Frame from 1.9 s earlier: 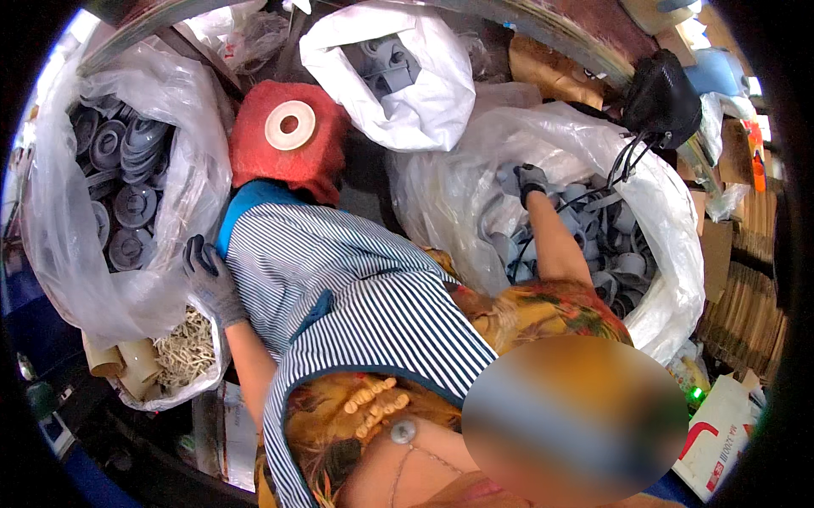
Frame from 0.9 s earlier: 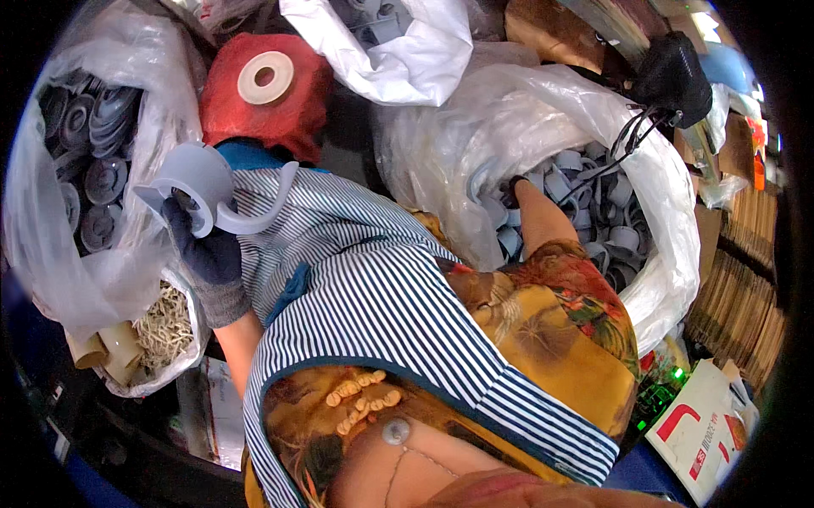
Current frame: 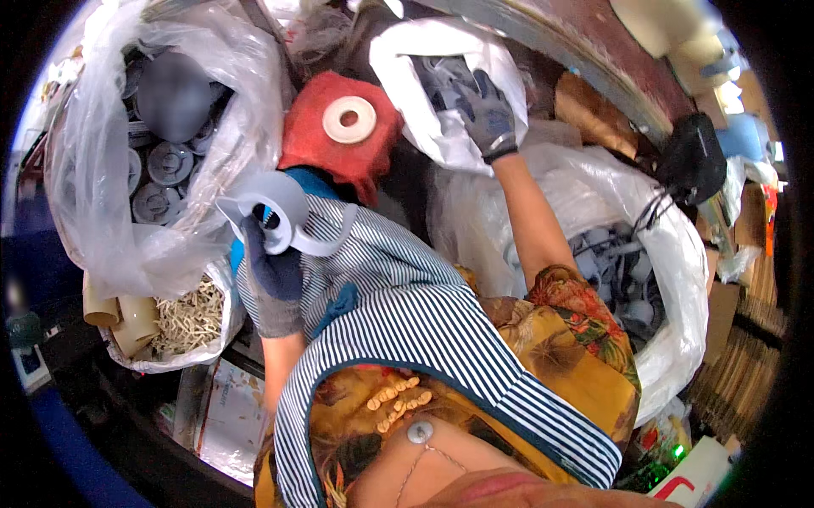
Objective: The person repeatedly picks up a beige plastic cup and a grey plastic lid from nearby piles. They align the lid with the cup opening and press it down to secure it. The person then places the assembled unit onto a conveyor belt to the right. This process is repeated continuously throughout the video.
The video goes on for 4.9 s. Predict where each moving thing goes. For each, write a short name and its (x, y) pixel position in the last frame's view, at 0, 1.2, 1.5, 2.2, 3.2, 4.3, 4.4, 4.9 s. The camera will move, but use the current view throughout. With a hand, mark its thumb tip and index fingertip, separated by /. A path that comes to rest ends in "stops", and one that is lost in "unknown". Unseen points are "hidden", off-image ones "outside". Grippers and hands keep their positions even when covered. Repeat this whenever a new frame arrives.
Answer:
grey plastic lid with handle: (272, 207) (365, 87) (368, 85) (284, 147) (284, 147) (284, 147) (284, 147) (323, 116)
beige plastic cup: hidden hidden (238, 420) (246, 401) (262, 294) (242, 289) (260, 277) (276, 277)
left hand: (246, 222)/(255, 199) (203, 355)/(199, 335) (231, 411)/(239, 425) (249, 403)/(243, 423) (295, 330)/(274, 317) (181, 289)/(176, 267) (205, 273)/(216, 242) (217, 258)/(226, 225)
right hand: (467, 103)/(462, 82) (396, 96)/(393, 85) (399, 87)/(400, 69) (274, 130)/(257, 95) (315, 299)/(230, 270) (269, 296)/(224, 223) (275, 266)/(238, 205) (355, 111)/(353, 84)

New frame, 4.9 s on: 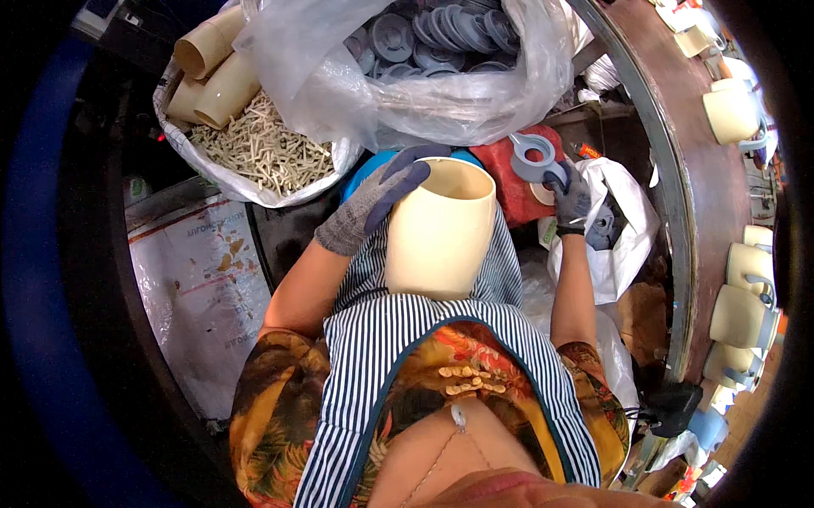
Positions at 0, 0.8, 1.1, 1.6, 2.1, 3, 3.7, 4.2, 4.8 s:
grey plastic lid with handle: (534, 157) (459, 143) (460, 146) (464, 148) (456, 161) (460, 73) (572, 145) (451, 147) (272, 178)
beige plastic cup: (440, 229) (427, 225) (429, 224) (430, 226) (429, 232) (464, 168) (535, 180) (531, 137) (339, 138)
left hand: (422, 166)/(438, 148) (424, 175)/(433, 153) (425, 144)/(442, 147) (429, 151)/(442, 147) (454, 169)/(449, 159) (437, 104)/(424, 68) (558, 182)/(557, 114) (605, 176)/(591, 152) (258, 168)/(250, 153)
right hand: (550, 178)/(567, 162) (503, 153)/(493, 156) (502, 156)/(493, 157) (500, 162)/(495, 160) (492, 174)/(491, 170) (520, 178)/(539, 156) (701, 170)/(712, 161) (605, 206)/(612, 198) (484, 63)/(488, 36)

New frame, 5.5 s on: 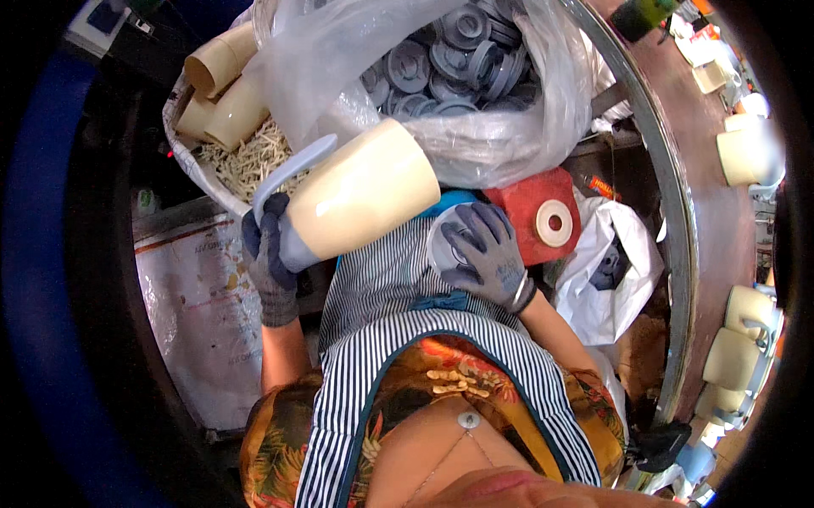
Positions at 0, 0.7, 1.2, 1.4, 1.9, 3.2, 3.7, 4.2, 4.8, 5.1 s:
grey plastic lid with handle: (293, 241) (293, 262) (307, 257) (314, 252) (436, 293) hidden hidden hidden hidden hidden
beige plastic cup: (362, 190) (383, 227) (423, 273) (432, 269) (519, 299) hidden hidden (773, 282) stops
grey round base disc: (452, 241) (472, 232) (498, 265) (504, 260) hidden hidden hidden hidden hidden hidden
grey plastic lid with handle: hidden hidden hidden hidden hidden hidden (522, 284) (497, 290) (562, 211) (560, 214)
left hand: (277, 221)/(274, 196) (263, 227)/(284, 213) (297, 200)/(330, 200) (306, 194)/(336, 196) (443, 320)/(448, 261) (463, 272)/(480, 242) (505, 282)/(507, 229) (489, 277)/(495, 229) (337, 241)/(326, 221) (303, 219)/(291, 199)
right hand: (455, 275)/(451, 231) (483, 237)/(485, 202) (489, 288)/(502, 229) (491, 280)/(508, 230) (536, 246)/(548, 212) (510, 377)/(514, 383) (564, 287)/(544, 267) (512, 313)/(540, 258) (579, 225)/(586, 214) (573, 226)/(586, 211)

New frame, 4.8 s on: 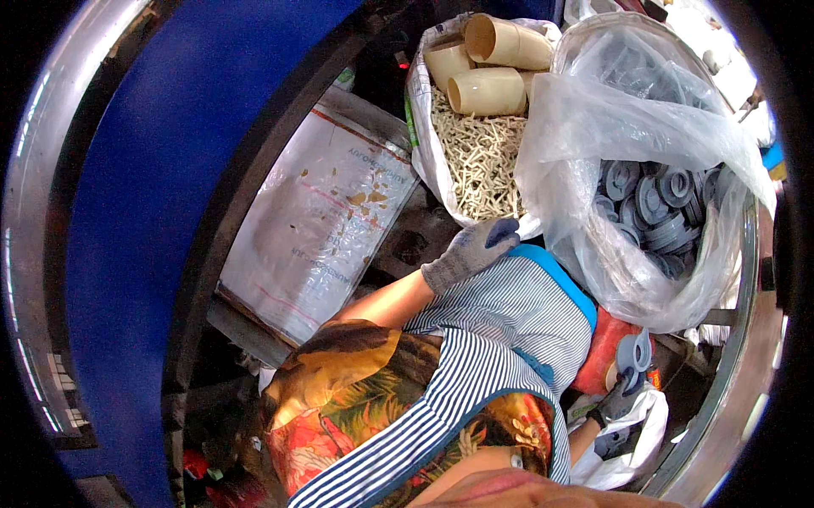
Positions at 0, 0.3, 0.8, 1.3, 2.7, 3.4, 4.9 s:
grey plastic lid with handle: (633, 353) (631, 354) (636, 353) (640, 339) (640, 339) (640, 339) (628, 290)
beige plastic cup: hidden hidden hidden hidden (562, 294) (542, 303) (559, 314)
left hand: (515, 242)/(514, 223) (512, 207)/(512, 187) (472, 187)/(464, 171) (385, 170)/(368, 164) (533, 316)/(568, 294) (599, 233)/(587, 248) (574, 296)/(596, 268)
right hand: (630, 375)/(638, 372) (625, 372)/(639, 370) (626, 373)/(635, 374) (635, 363)/(663, 368) (547, 332)/(600, 276) (519, 346)/(580, 294) (639, 318)/(631, 314)

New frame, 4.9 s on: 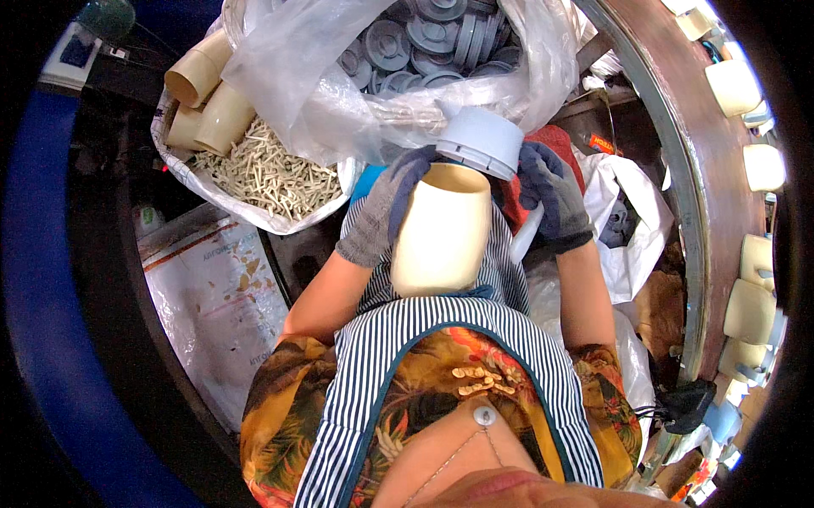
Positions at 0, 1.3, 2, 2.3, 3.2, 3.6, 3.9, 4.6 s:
wooden block: hidden hidden (562, 174) (680, 206) (575, 200) hidden hidden hidden
grey plastic lid with handle: (481, 142) (452, 176) (504, 75) (592, 146) (591, 154) (297, 214) (307, 215) (310, 250)
beige plastic cup: (441, 231) (439, 245) (501, 170) (553, 186) (424, 167) (361, 164) (371, 169) (387, 198)
left hand: (438, 201)/(432, 156) (437, 211)/(447, 165) (497, 124)/(466, 59) (571, 180)/(571, 104) (587, 170)/(573, 138) (294, 201)/(277, 180) (299, 204)/(293, 191) (289, 224)/(299, 206)
right hand: (524, 153)/(514, 154) (486, 177)/(484, 171) (562, 183)/(576, 171) (681, 217)/(702, 198) (573, 201)/(587, 188) (487, 66)/(508, 42) (455, 38)/(482, 20) (497, 223)/(502, 186)

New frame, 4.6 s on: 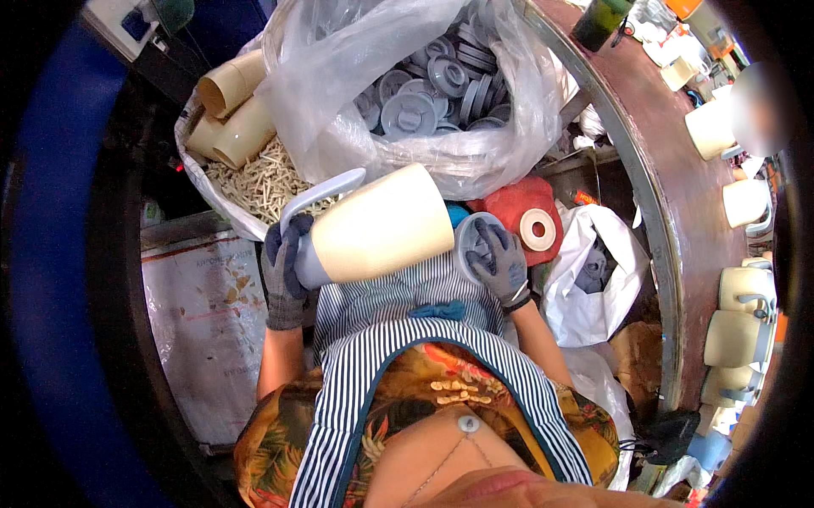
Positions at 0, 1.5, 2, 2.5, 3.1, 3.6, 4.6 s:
grey plastic lid with handle: (308, 258) (344, 256) (616, 195) hidden hidden hidden hidden
beige plastic cup: (380, 224) (438, 259) (582, 267) hidden hidden hidden hidden
grey round base disc: (477, 248) (512, 271) hidden hidden hidden hidden hidden
black pouch with straps: (666, 436) (666, 436) (666, 436) (666, 436) (666, 436) (666, 436) (522, 409)
left hand: (292, 232)/(303, 220) (367, 222)/(380, 210) (574, 253)/(614, 165) (490, 269)/(505, 242) (473, 269)/(481, 253) (465, 267)/(476, 251) (456, 275)/(468, 259)
right hand: (477, 260)/(484, 227) (491, 276)/(497, 249) (638, 304)/(647, 278) unknown

